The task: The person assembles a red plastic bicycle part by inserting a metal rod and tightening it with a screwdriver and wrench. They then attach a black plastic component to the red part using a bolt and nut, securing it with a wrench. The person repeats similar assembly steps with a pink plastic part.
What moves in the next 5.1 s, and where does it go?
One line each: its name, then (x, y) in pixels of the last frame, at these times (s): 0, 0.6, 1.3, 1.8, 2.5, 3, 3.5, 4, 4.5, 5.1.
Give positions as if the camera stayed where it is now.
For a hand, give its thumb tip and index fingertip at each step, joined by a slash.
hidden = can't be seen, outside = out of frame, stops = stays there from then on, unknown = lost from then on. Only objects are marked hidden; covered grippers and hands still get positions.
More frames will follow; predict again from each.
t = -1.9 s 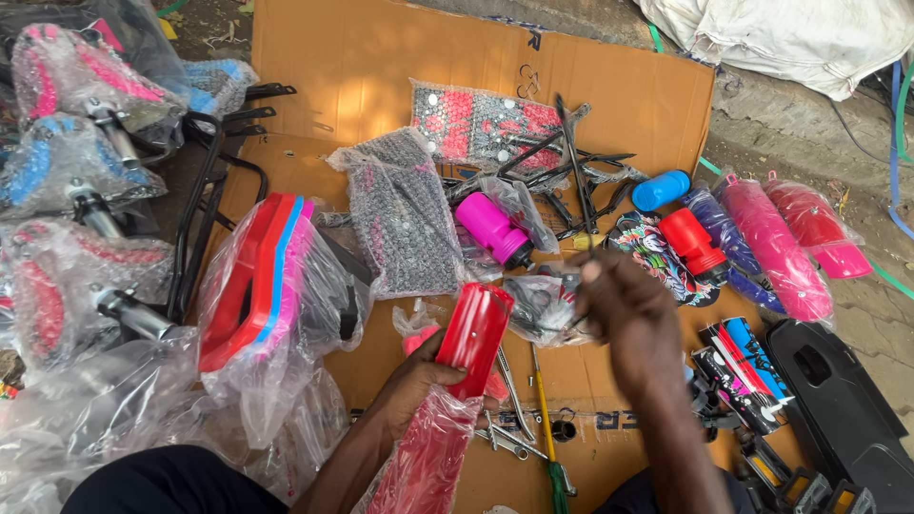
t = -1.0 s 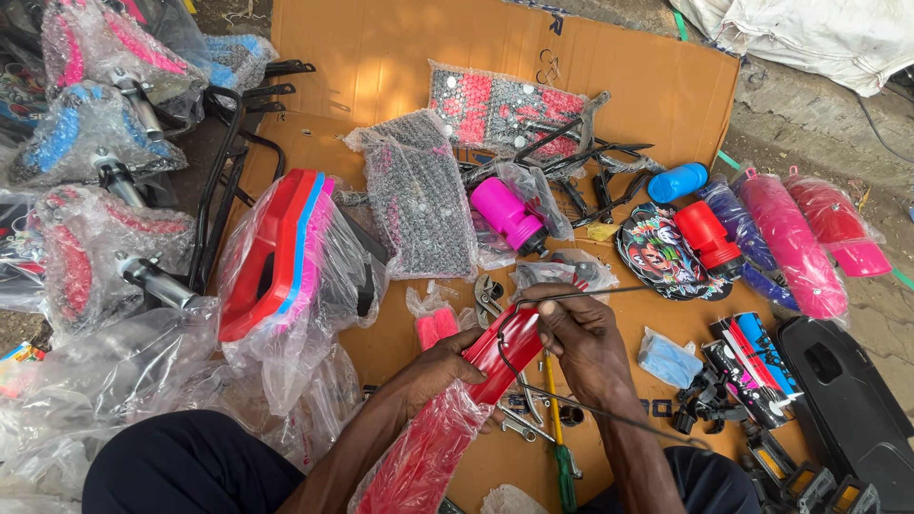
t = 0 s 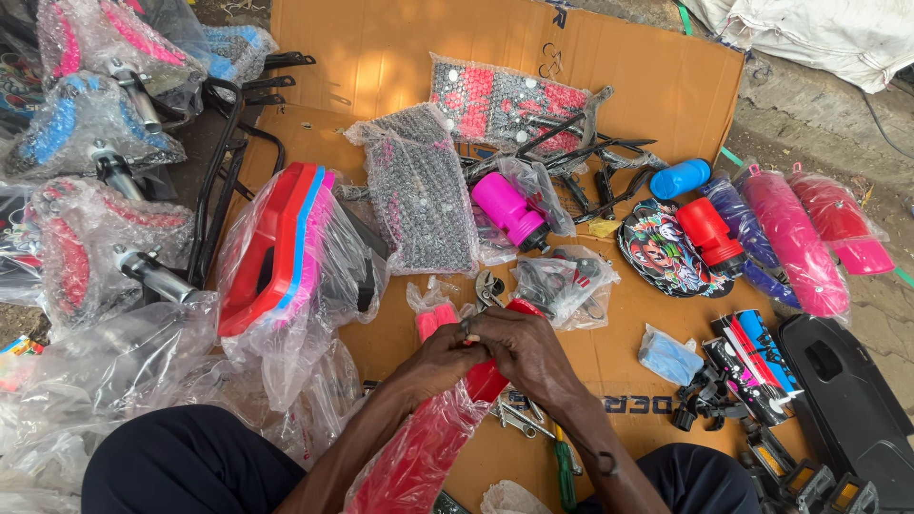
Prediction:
red plastic mudguard in clear wrap: (443, 421) (441, 412) (432, 415) (431, 417) (425, 411) (412, 404) (414, 404) (420, 397) (428, 390) (451, 379)
black V-shaped wire mudguard stay: (528, 364) (508, 369) (506, 367) (502, 365) (496, 359) (489, 347) (492, 349) (496, 349) (483, 324) (486, 298)
left hand: (488, 352)/(496, 350) (477, 341)/(485, 339) (475, 336)/(484, 332) (476, 332)/(480, 334) (469, 319)/(478, 320) (459, 312)/(465, 306) (463, 314)/(463, 312) (459, 312)/(467, 309) (460, 306)/(468, 290) (448, 282)/(456, 287)
right hand: (485, 339)/(465, 330) (574, 337)/(569, 335) (497, 340)/(487, 328) (488, 342)/(493, 328) (486, 337)/(478, 319) (469, 316)/(466, 301) (473, 321)/(471, 306) (472, 321)/(469, 303) (489, 304)/(490, 278) (508, 387)/(478, 386)

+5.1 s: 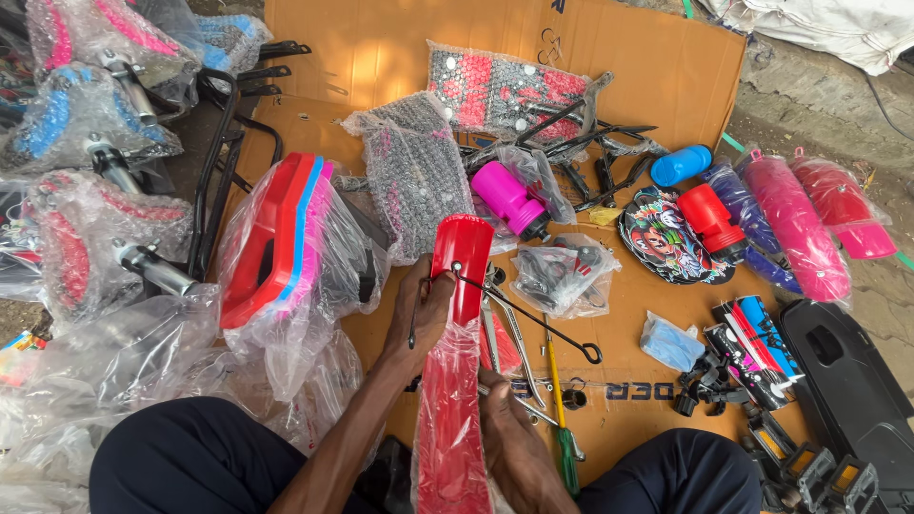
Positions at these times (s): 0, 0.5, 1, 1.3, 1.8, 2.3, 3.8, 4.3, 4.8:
red plastic mudguard in clear wrap: (451, 371) (577, 315) (534, 241) (524, 248) (455, 188) (422, 180) (369, 190) (370, 191) (375, 195)
black V-shaped wire mudguard stay: (486, 290) (522, 238) (465, 243) (464, 198) (462, 109) (440, 101) (380, 122) (384, 121) (395, 124)
yellow screwdriver with green handle: (558, 407) hidden hidden hidden hidden (555, 391) (484, 366) (480, 361) (476, 375)
left hand: (448, 275)/(456, 280) (502, 307)/(493, 273) (541, 254)/(452, 171) (548, 277)/(543, 253) (489, 243)/(486, 224) (444, 245)/(438, 236) (399, 248)/(400, 202) (396, 250)/(390, 177) (397, 254)/(394, 218)
right hand: (508, 378)/(479, 378) (531, 352)/(572, 312) (488, 338)/(559, 297) (474, 341)/(547, 301) (494, 299)/(520, 263) (544, 433)/(575, 401) (512, 444)/(521, 397) (509, 438)/(513, 394) (493, 460)/(496, 408)

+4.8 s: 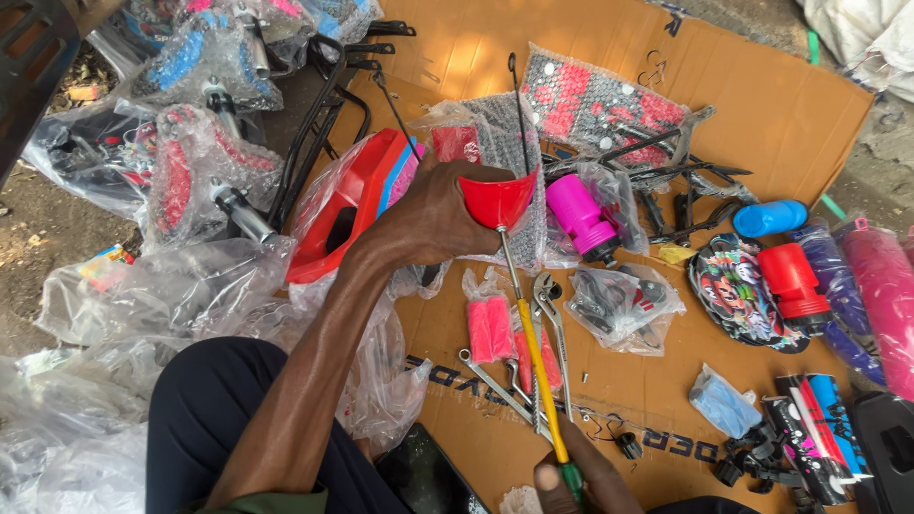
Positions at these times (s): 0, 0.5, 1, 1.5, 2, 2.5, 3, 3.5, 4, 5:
red plastic mudguard in clear wrap: (486, 186) (488, 190) (488, 192) (488, 192) (486, 191) (488, 191) (489, 191) (487, 192) (492, 207) (649, 279)
yellow screwdriver with green handle: (543, 378) (548, 380) (539, 389) (544, 384) (536, 384) (544, 383) (543, 384) (542, 377) (567, 390) (567, 403)
left hand: (495, 245)/(497, 210) (497, 242)/(498, 209) (493, 248)/(484, 228) (492, 246)/(489, 223) (491, 248)/(519, 204) (498, 251)/(506, 222) (491, 250)/(521, 193) (492, 251)/(526, 199) (512, 250)/(526, 205) (496, 185)/(521, 172)
right hand: (543, 466)/(553, 417) (562, 464)/(564, 422) (567, 469)/(550, 453) (537, 467)/(539, 434) (559, 474)/(542, 453) (565, 464)/(566, 447) (551, 467)/(572, 449) (573, 466)/(559, 468) (592, 470)/(568, 452) (816, 328)/(774, 294)

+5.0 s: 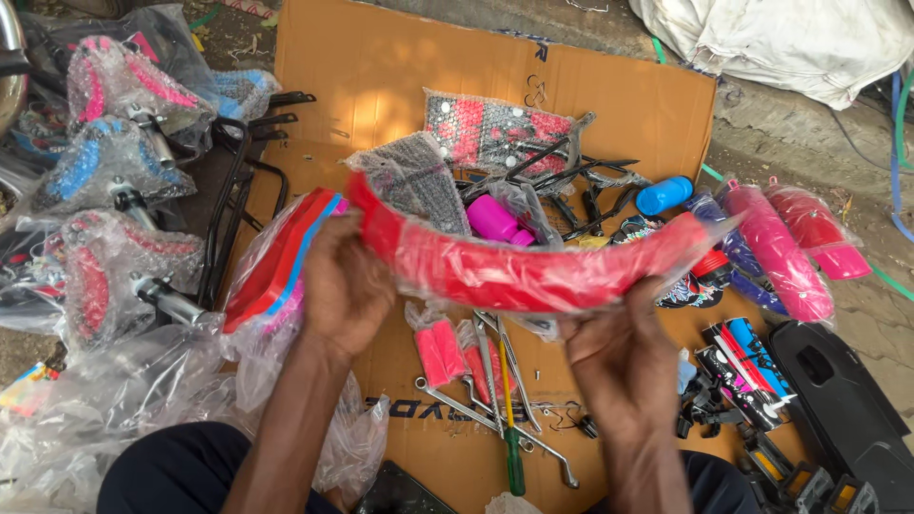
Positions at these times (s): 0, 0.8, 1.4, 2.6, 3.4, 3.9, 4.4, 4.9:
red plastic mudguard in clear wrap: (521, 274) (437, 224) (484, 264) (474, 273) (468, 275) (454, 272) (456, 271) (431, 264)
black V-shaped wire mudguard stay: hidden (377, 265) (399, 285) (387, 276) (379, 276) (372, 270) (368, 277) (364, 272)
yellow screwdriver with green handle: (508, 407) (508, 407) (636, 190) (625, 116) (559, 139) (533, 160) (584, 215) (666, 205)
left hand: (365, 224)/(391, 205) (473, 302)/(466, 296) (491, 359)/(486, 353) (499, 306)/(505, 293) (498, 311)/(502, 307) (483, 295)/(486, 296) (483, 287)/(493, 283) (465, 270)/(474, 268)
right hand: (654, 280)/(621, 260) (537, 445)/(493, 422) (623, 87)/(627, 98) outside outside outside (713, 134)/(701, 149) (848, 172)/(815, 161)

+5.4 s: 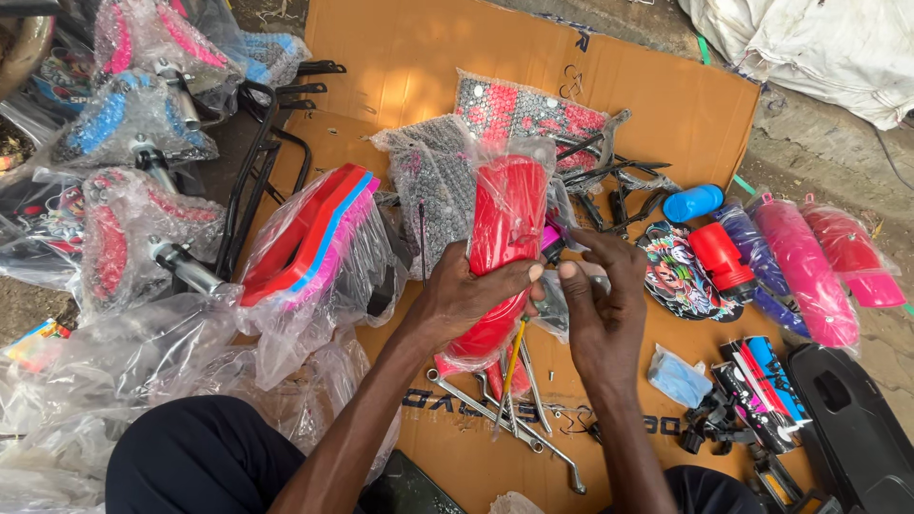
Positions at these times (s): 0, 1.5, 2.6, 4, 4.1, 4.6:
red plastic mudguard in clear wrap: (500, 257) (511, 241) (491, 247) (538, 289) (544, 292) (558, 290)
black V-shaped wire mudguard stay: (423, 250) (424, 255) hidden (438, 216) (439, 216) (444, 203)
silver slip-joint pliers wrench: (524, 368) (524, 368) (508, 370) (593, 409) (593, 407) (553, 388)
left hand: (535, 273)/(538, 267) (536, 286)/(534, 273) (517, 273)/(534, 263) (535, 326)/(532, 302) (537, 324)/(525, 309) (567, 322)/(545, 301)
right hand: (563, 272)/(572, 245) (514, 270)/(515, 234) (503, 403)/(533, 359) (608, 466)/(575, 416) (609, 464)/(575, 420) (524, 416)/(497, 425)

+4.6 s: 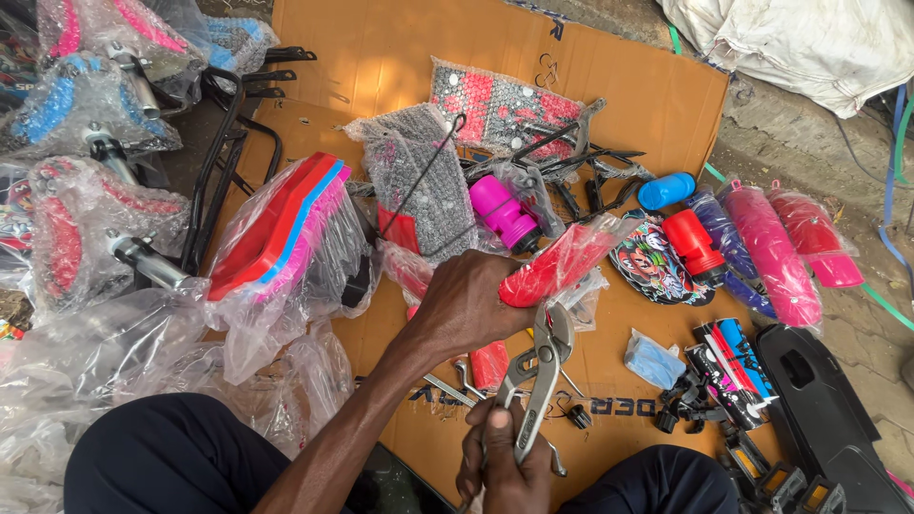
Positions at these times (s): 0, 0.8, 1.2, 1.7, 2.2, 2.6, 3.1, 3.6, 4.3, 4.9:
red plastic mudguard in clear wrap: (528, 278) (411, 211) (707, 227) (856, 178) (803, 175) (791, 177) stops
black V-shaped wire mudguard stay: (414, 193) (543, 205) (688, 209) (790, 211) (803, 215) (813, 218) (813, 218) (813, 218) hidden hidden
silver slip-joint pliers wrench: (531, 378) (506, 344) stops
clear plastic bag of small hardware: (578, 296) (578, 296) (578, 296) (578, 296) (578, 296) (578, 296) (578, 296) (578, 296) (546, 276) (551, 275)
left hand: (541, 312)/(519, 291) (436, 168)/(452, 168) (563, 293)/(564, 258) (504, 285)/(504, 282) (487, 301)/(487, 302) (489, 299)/(487, 304) (484, 301)/(484, 306) (484, 305)/(483, 306) (471, 328)/(469, 326) (457, 299)/(458, 296)
right hand: (500, 407)/(474, 418) (508, 378)/(590, 332) (695, 318)/(772, 301) (833, 235)/(880, 219) (767, 217)/(846, 191) (719, 222)/(748, 197) (611, 218)/(611, 214) (606, 244)/(607, 239) (567, 305)/(545, 280) (580, 264)/(576, 257)

